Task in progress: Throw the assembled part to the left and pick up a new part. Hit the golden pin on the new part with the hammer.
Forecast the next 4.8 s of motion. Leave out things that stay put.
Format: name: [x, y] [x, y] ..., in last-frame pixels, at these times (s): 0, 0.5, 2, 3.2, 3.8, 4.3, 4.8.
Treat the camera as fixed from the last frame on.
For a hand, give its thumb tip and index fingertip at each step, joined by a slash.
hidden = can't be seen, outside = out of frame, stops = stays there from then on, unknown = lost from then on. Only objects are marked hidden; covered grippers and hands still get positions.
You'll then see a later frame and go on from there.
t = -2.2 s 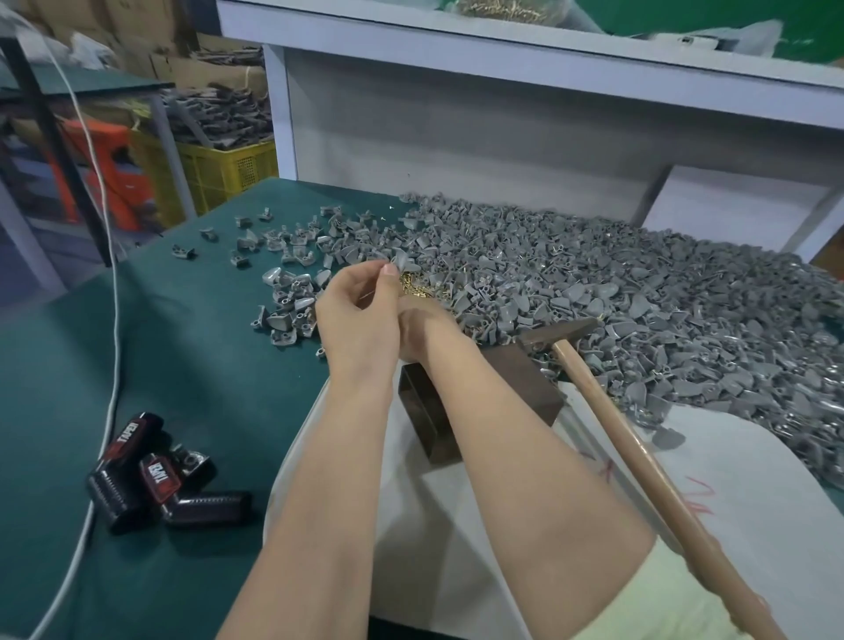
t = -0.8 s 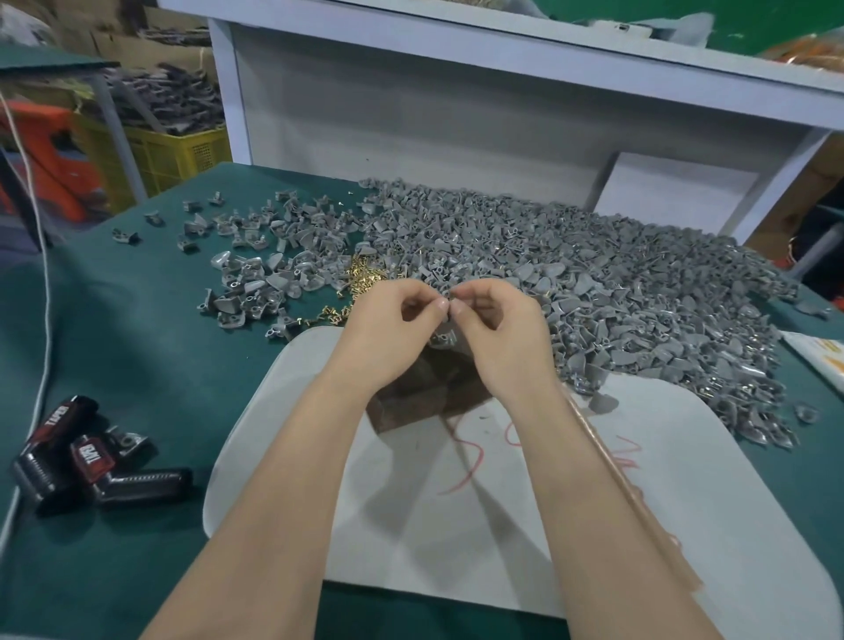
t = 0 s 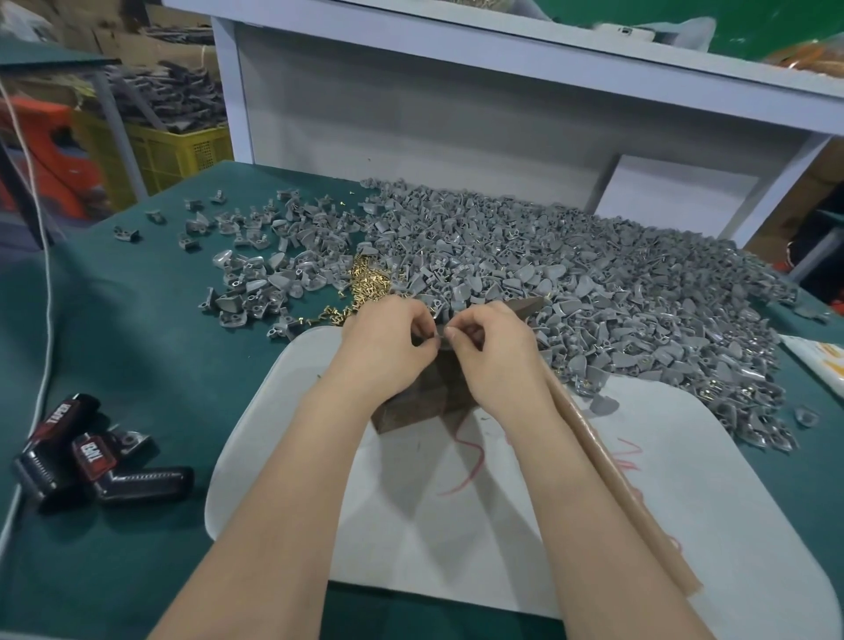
hammer with wooden handle: [593, 446] [593, 446] [533, 344] [525, 334] [529, 316] [535, 353] [542, 398]
small gray metal part: [442, 335] [440, 336] [446, 339] [433, 336] [436, 333] [440, 307] hidden
left hand: [441, 336]/[438, 338] [439, 334]/[434, 339] [436, 335]/[433, 338] [423, 334]/[427, 339] [430, 329]/[426, 336] [437, 310]/[445, 308] [279, 262]/[274, 238]
right hand: [449, 326]/[445, 330] [450, 325]/[446, 331] [522, 346]/[533, 360] [500, 344]/[479, 290] [516, 321]/[516, 284] [440, 305]/[433, 299] [321, 306]/[307, 290]

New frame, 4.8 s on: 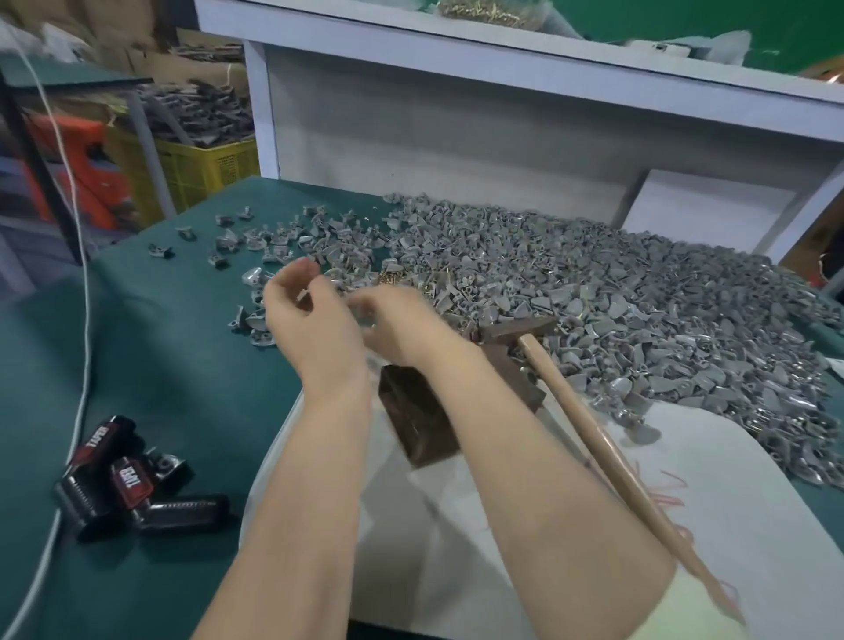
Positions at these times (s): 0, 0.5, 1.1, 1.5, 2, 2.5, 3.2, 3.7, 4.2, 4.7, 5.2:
hammer with wooden handle: [601, 446] [601, 446] [601, 446] [601, 446] [601, 446] [601, 446] [601, 446] [601, 446] [586, 342] [656, 312] [550, 345]
small gray metal part: hidden [345, 279] [315, 259] [356, 256] [486, 362] [478, 360] [475, 357] [482, 363] [477, 360] stops
left hand: [313, 285]/[309, 260] [337, 283]/[330, 252] [308, 266]/[313, 267] [351, 259]/[352, 260] [476, 358]/[479, 354] [475, 361]/[473, 363] [474, 360]/[469, 362] [472, 357]/[473, 361] [464, 356]/[465, 360] [456, 355]/[455, 362] [461, 353]/[462, 355]
right hand: [351, 327]/[336, 310] [357, 291]/[351, 283] [380, 333]/[376, 336] [394, 310]/[388, 314] [513, 343]/[510, 339] [483, 354]/[481, 356] [483, 346]/[480, 350] [515, 337]/[514, 325] [566, 350]/[563, 321] [603, 322]/[618, 243] [532, 336]/[529, 316]

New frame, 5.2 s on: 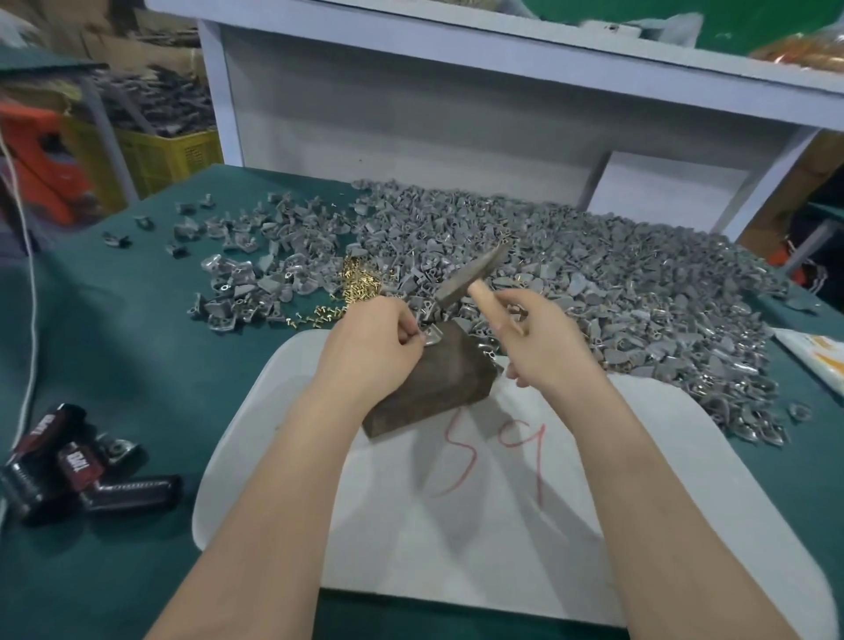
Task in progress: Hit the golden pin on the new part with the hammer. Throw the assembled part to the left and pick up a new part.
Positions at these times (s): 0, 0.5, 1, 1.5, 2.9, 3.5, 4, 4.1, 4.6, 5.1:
hammer with wooden handle: [498, 317] [530, 365] [567, 421] stops
small gray metal part: [431, 334] [434, 290] hidden hidden hidden hidden hidden hidden hidden hidden
small gray metal part: hidden hidden hidden [333, 259] [420, 271] [448, 334] [455, 312] [456, 312] [437, 333] [434, 334]
left hand: [419, 331]/[420, 333] [418, 295]/[421, 279] [256, 264]/[245, 239] [312, 243]/[338, 247] [408, 274]/[408, 267] [442, 333]/[442, 322] [446, 310]/[458, 312] [447, 310]/[459, 309] [439, 335]/[432, 337] [432, 334]/[431, 338]
right hand: [489, 313]/[488, 293] [436, 286]/[427, 280] [259, 304]/[254, 310] [338, 253]/[328, 253] [436, 272]/[438, 271] [472, 323]/[455, 311] [456, 309]/[446, 300] [457, 306]/[448, 301] [443, 327]/[439, 327] [442, 328]/[440, 334]

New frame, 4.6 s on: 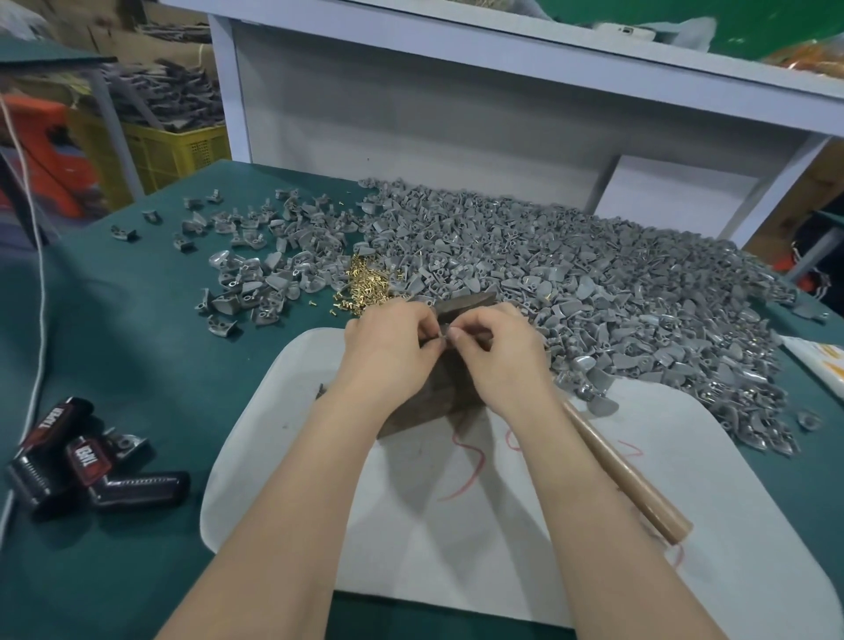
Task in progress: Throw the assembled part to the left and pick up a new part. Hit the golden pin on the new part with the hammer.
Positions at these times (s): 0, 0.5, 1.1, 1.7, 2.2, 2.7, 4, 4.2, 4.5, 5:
hammer with wooden handle: [583, 429] [583, 429] [583, 429] [583, 429] [514, 343] [523, 356] [547, 395] stops
small gray metal part: [446, 334] [443, 334] [444, 334] [443, 334] [450, 337] [434, 336] [450, 326] [492, 252] hidden hidden
left hand: [448, 336]/[441, 338] [441, 335]/[440, 339] [436, 333]/[438, 339] [435, 334]/[437, 340] [440, 335]/[439, 339] [422, 334]/[428, 339] [435, 315]/[442, 320] [421, 284]/[416, 264] [341, 247]/[343, 222] [316, 256]/[312, 226]
right hand: [452, 328]/[447, 328] [451, 329]/[449, 335] [451, 327]/[449, 334] [447, 324]/[444, 328] [508, 351]/[520, 364] [513, 366]/[492, 303] [466, 309]/[467, 284] [485, 242]/[488, 229] [347, 285]/[348, 270] [326, 264]/[321, 260]

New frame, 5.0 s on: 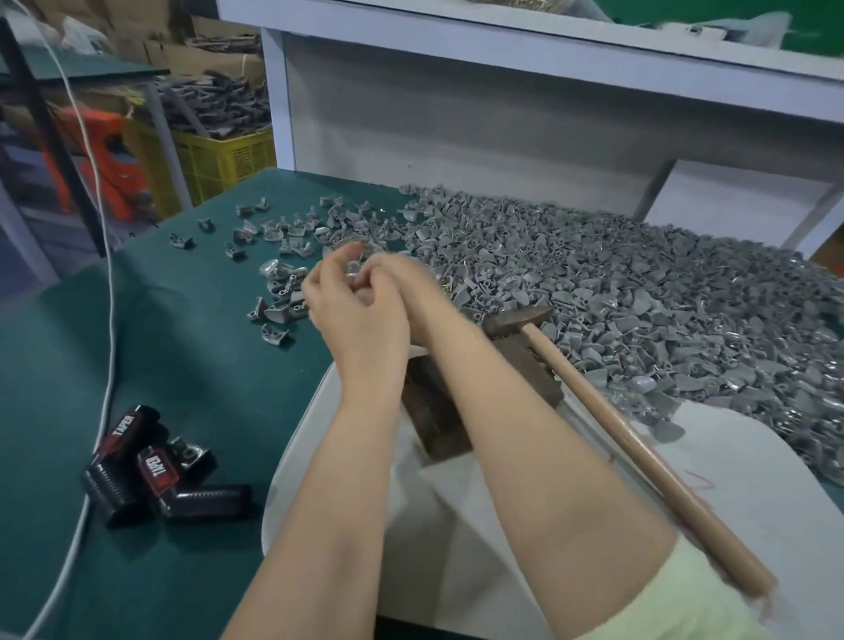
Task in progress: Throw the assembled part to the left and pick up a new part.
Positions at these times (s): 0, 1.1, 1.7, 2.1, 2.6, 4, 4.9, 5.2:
small gray metal part: [355, 271] [404, 260] [415, 264] [455, 275] [507, 350] [497, 351] stops
left hand: [372, 270]/[370, 240] [383, 261]/[390, 259] [398, 263]/[404, 264] [435, 264]/[440, 267] [502, 347]/[503, 340] [496, 356]/[499, 359] [494, 349]/[488, 355] [493, 349]/[489, 353]
right hand: [378, 277]/[371, 272] [437, 322]/[433, 314] [441, 323]/[434, 317] [463, 285]/[464, 287] [514, 339]/[510, 328] [506, 347]/[501, 348] [512, 343]/[498, 339] [506, 341]/[500, 341]

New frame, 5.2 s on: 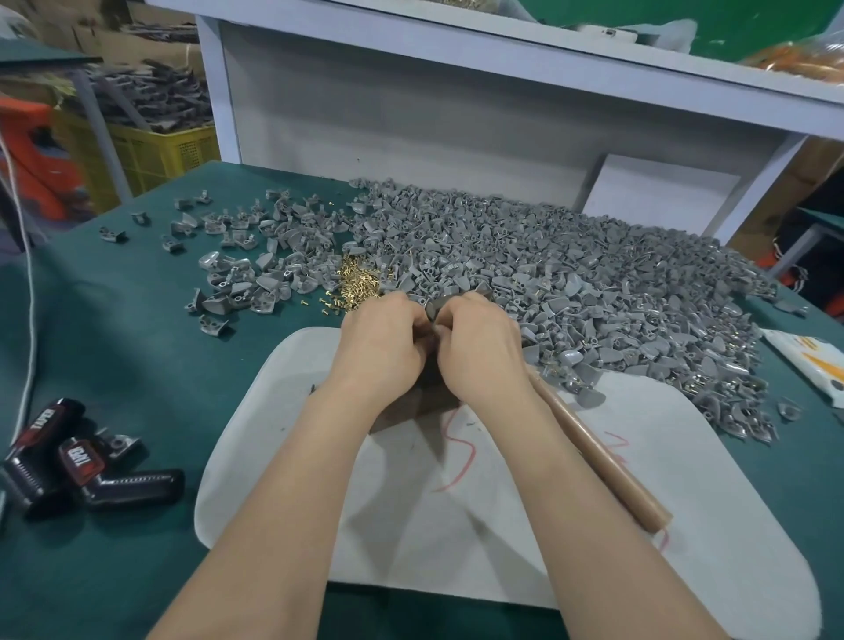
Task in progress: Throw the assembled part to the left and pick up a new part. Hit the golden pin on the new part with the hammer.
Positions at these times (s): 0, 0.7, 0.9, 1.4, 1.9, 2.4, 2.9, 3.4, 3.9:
hammer with wooden handle: [557, 409] [491, 338] [510, 327] [509, 341] [532, 280] [508, 330] [525, 360] [547, 397] [547, 397]
small gray metal part: [434, 331] [440, 336] [438, 337] [425, 336] [429, 332] [427, 331] [463, 260] hidden hidden
left hand: [430, 329]/[427, 334] [431, 335]/[429, 339] [430, 336]/[426, 340] [415, 334]/[418, 341] [420, 332]/[417, 341] [421, 328]/[418, 334] [402, 280]/[400, 269] [248, 269]/[233, 250] [291, 254]/[276, 232]
right hand: [443, 321]/[438, 322] [490, 349]/[502, 361] [502, 341]/[510, 338] [495, 347]/[465, 293] [515, 304]/[509, 226] [504, 330]/[508, 328] [459, 257]/[456, 242] [255, 299]/[252, 297] [313, 238]/[305, 225]

